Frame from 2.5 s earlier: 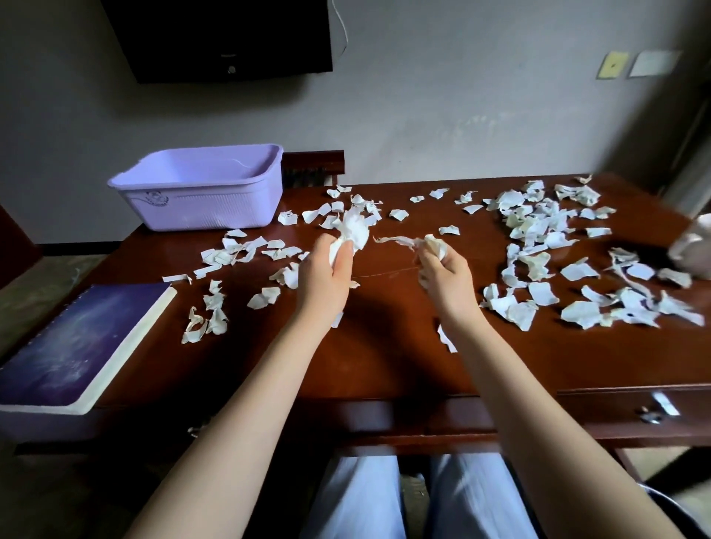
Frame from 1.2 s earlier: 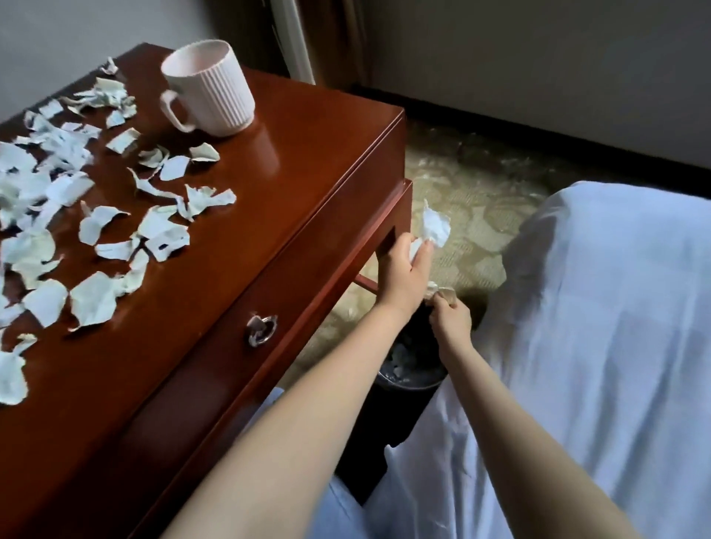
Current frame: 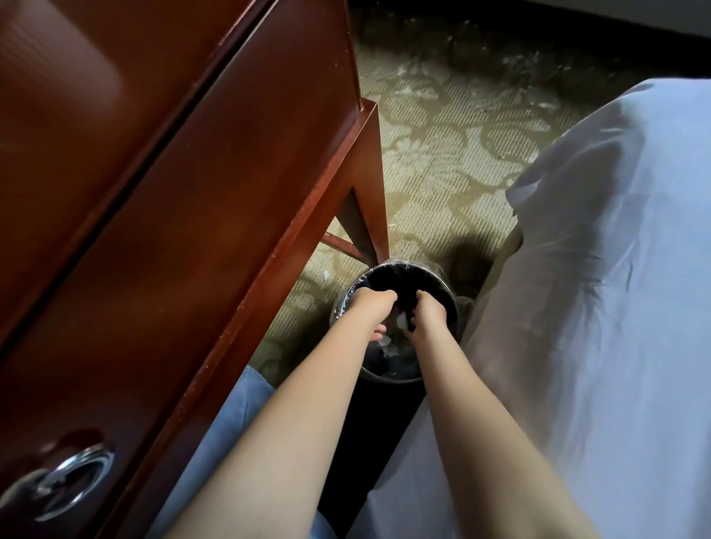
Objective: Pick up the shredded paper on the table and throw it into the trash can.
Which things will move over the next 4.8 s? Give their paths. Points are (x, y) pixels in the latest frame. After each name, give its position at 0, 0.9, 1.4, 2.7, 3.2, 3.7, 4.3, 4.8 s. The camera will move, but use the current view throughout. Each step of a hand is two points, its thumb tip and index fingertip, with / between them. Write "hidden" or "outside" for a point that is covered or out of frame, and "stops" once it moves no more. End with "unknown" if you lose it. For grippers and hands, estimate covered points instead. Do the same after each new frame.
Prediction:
handful of white paper scraps: outside outside outside outside outside outside hidden (347, 301)
small wad of white paper scraps: outside outside outside outside outside outside outside (416, 288)
left hand: (393, 294)/(382, 302) (298, 379)/(301, 403) unknown
right hand: (412, 292)/(404, 296) (358, 267)/(353, 255) unknown

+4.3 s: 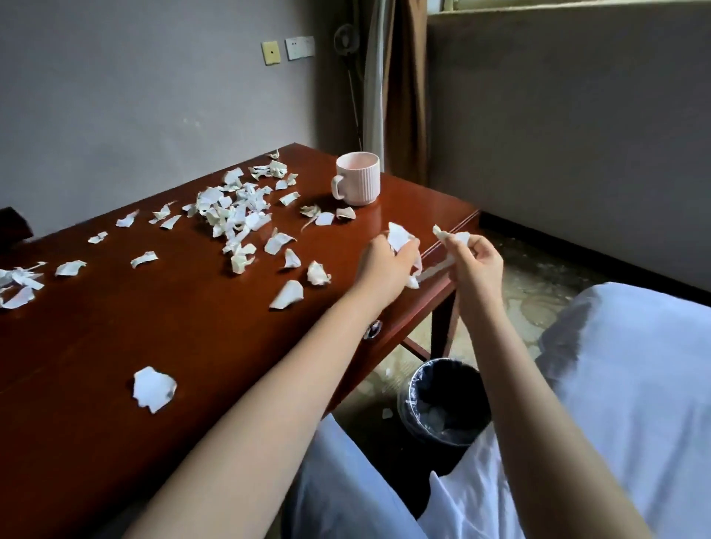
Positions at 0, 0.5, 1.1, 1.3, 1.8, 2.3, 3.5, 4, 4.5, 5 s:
handful of white paper scraps: (401, 243) (455, 326) (438, 359) (443, 370) hidden hidden hidden hidden hidden hidden
small wad of white paper scraps: (453, 239) (485, 335) (458, 399) hidden hidden hidden hidden hidden hidden hidden
small bunch of white paper scraps: (301, 282) (301, 282) (301, 282) (301, 282) (301, 282) (301, 282) (301, 282) (296, 275) (290, 267) (294, 253)
left hand: (409, 234)/(400, 242) (462, 325)/(458, 333) (443, 353)/(438, 360) (452, 363)/(444, 370) (457, 357)/(457, 368) (448, 351)/(452, 354) (253, 275)/(262, 275) (206, 368)/(166, 320) (200, 309)/(190, 326) (268, 240)/(243, 224)
right hand: (438, 231)/(449, 245) (472, 326)/(485, 338) (460, 382)/(460, 392) (464, 380)/(461, 388) (468, 378)/(463, 382) (470, 365)/(464, 364) (315, 263)/(318, 252) (259, 299)/(280, 277) (275, 271)/(284, 267) (280, 272)/(276, 217)

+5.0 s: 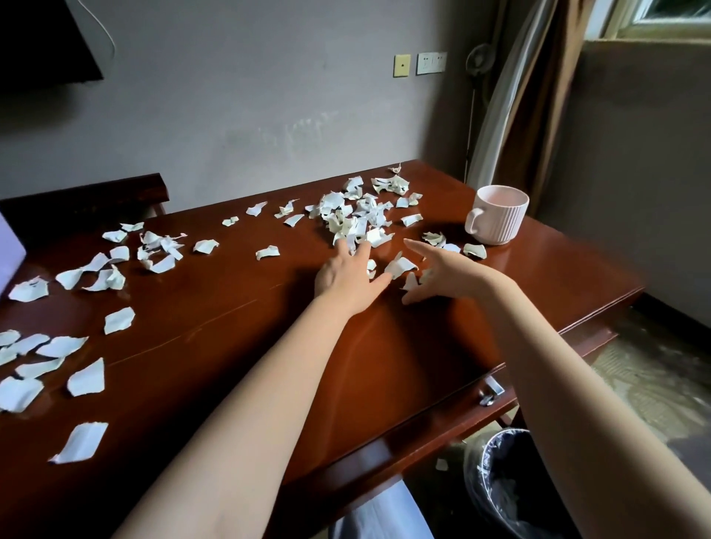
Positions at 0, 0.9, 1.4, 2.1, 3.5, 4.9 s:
white paper scraps with a broad flat piece: hidden hidden (394, 247) hidden (551, 450) hidden
small bunch of white paper scraps: (412, 281) (409, 271) (487, 252) (648, 410) hidden hidden
left hand: (393, 264)/(368, 240) (372, 259)/(361, 264) (396, 247)/(388, 270) (629, 384)/(623, 421) (545, 434)/(541, 443) (623, 388)/(634, 395)
right hand: (399, 301)/(402, 240) (393, 274)/(406, 266) (468, 246)/(478, 267) (636, 399)/(648, 425) (560, 465)/(548, 468) (634, 409)/(624, 396)

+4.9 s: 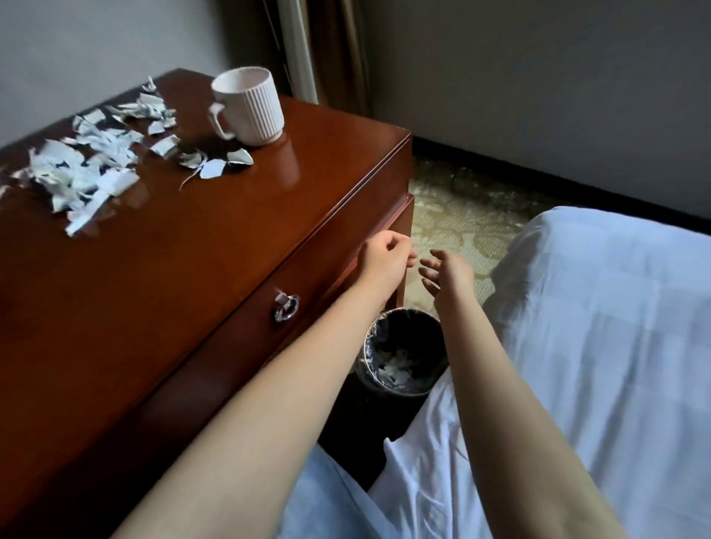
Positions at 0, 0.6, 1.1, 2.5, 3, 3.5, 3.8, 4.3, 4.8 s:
bunch of white paper scraps and strips: (98, 197) (98, 197) (98, 197) (29, 178) (80, 196) (71, 194) (37, 189) (11, 135) (341, 197)
small bunch of white paper scraps: (213, 165) (203, 162) (195, 161) (148, 176) (157, 183) (163, 184) (156, 165) (171, 108) (400, 197)
left hand: (407, 245)/(414, 248) (210, 129)/(222, 134) (65, 195)/(54, 188) (18, 183)/(37, 203) (63, 196)/(64, 197) (54, 189)/(59, 201) (21, 186)/(44, 204) (28, 142)/(10, 162) (336, 194)/(340, 221)
right hand: (434, 258)/(428, 250) (299, 130)/(285, 121) (181, 164)/(200, 147) (106, 174)/(146, 152) (134, 169)/(160, 159) (145, 164)/(152, 159) (135, 152)/(141, 148) (138, 98)/(147, 93) (377, 195)/(385, 194)

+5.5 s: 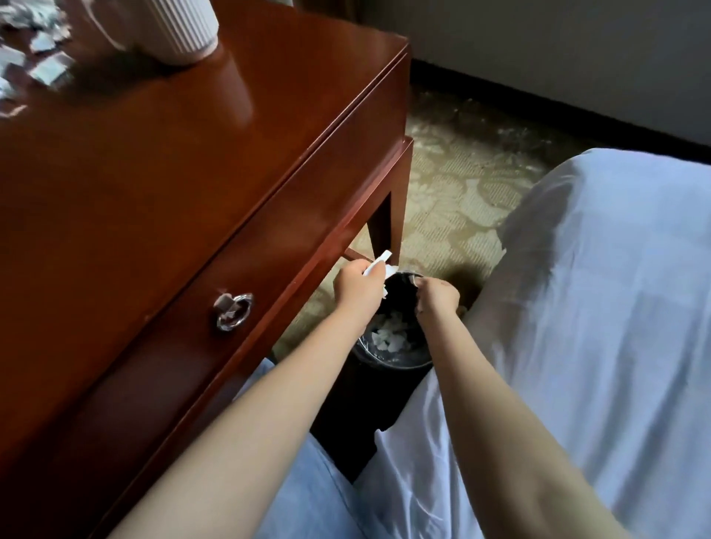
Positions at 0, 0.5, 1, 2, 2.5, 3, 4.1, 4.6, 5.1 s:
bunch of white paper scraps and strips: (381, 268) (375, 271) (404, 307) hidden hidden hidden hidden hidden hidden
small bunch of white paper scraps: (418, 282) (407, 315) hidden hidden hidden hidden hidden hidden hidden
handful of white paper shreds: outside outside outside outside outside outside outside outside (13, 92)
left hand: (377, 263)/(378, 282) (371, 268)/(371, 280) (400, 296)/(395, 302) (390, 276)/(397, 282) (384, 216)/(392, 221) outside outside outside outside
right hand: (414, 282)/(416, 284) (417, 286)/(409, 298) (419, 299)/(402, 304) (413, 281)/(404, 279) (420, 204)/(417, 201) (147, 52)/(123, 39) outside outside (35, 84)/(16, 77)

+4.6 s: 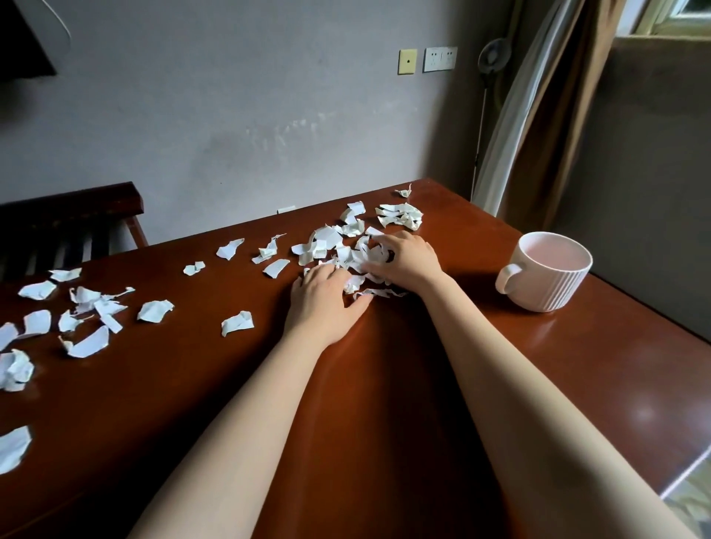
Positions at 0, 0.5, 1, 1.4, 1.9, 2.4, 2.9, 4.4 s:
handful of white paper shreds: (353, 283) (352, 293) (352, 293) (359, 292) (326, 291) (333, 320) (322, 320) outside
handful of white paper shreds: (373, 255) (402, 279) (399, 283) (406, 278) (406, 282) (403, 308) (405, 308) outside
left hand: (367, 287)/(348, 272) (357, 287)/(342, 261) (355, 285)/(339, 283) (351, 280)/(342, 284) (323, 264)/(322, 279) (342, 312)/(324, 299) (323, 299)/(318, 308) outside
right hand: (358, 261)/(372, 238) (417, 279)/(403, 267) (391, 281)/(402, 271) (401, 273)/(417, 279) (393, 275)/(410, 293) (398, 301)/(403, 316) (397, 301)/(403, 315) outside

